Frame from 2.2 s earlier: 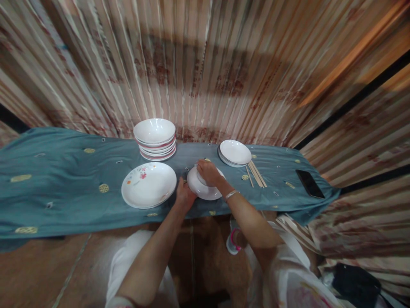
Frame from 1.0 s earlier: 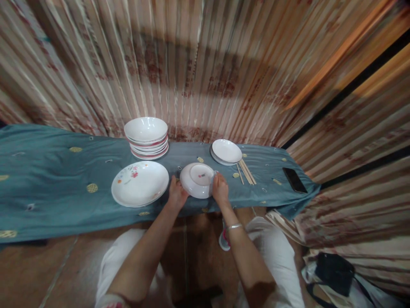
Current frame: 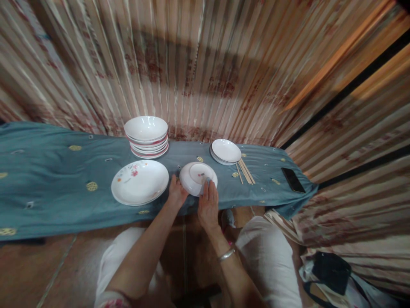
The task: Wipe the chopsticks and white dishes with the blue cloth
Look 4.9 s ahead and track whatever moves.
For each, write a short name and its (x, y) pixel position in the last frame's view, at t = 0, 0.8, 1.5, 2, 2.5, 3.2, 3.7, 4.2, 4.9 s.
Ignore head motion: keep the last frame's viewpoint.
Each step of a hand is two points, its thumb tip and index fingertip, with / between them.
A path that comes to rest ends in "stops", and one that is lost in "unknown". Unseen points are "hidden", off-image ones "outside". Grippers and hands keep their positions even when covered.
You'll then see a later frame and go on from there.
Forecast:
small blue cloth: (206, 182) (183, 180) (192, 169) (197, 163) (211, 172) (203, 181) (193, 177) (189, 170) (205, 170)
left hand: (175, 175)/(186, 171) (175, 176)/(184, 173) (175, 175)/(185, 172) (175, 175)/(188, 170) (175, 175)/(187, 172) (175, 175)/(187, 171) (183, 175)/(186, 171) stops
right hand: (202, 196)/(206, 182) (185, 195)/(179, 185) (180, 174)/(179, 174) (199, 162)/(197, 163) (214, 172)/(210, 167) (206, 187)/(205, 178) (192, 184)/(191, 174) (188, 176)/(191, 167) (203, 179)/(203, 171)

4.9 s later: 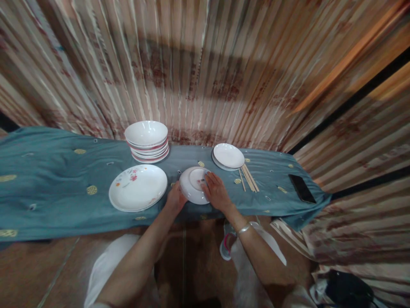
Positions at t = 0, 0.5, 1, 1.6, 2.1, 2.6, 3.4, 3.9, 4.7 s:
small blue cloth: (205, 176) (202, 183) (191, 180) hidden hidden (211, 174) (211, 188) (200, 186) hidden
right hand: (202, 186)/(203, 176) (206, 197)/(199, 186) (194, 196)/(187, 186) (191, 175)/(189, 170) (203, 171)/(200, 169) (211, 180)/(209, 175) (206, 202)/(212, 186) (198, 208)/(197, 191) (185, 193)/(179, 183)

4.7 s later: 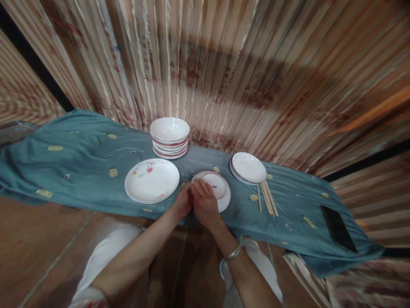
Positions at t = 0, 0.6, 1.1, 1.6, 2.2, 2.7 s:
small blue cloth: hidden hidden hidden (221, 181) (222, 192) (225, 209)
right hand: (194, 195)/(190, 184) (200, 180)/(198, 172) (212, 178)/(212, 170) (220, 185)/(220, 177) (223, 195)/(226, 186) (231, 199)/(228, 199)

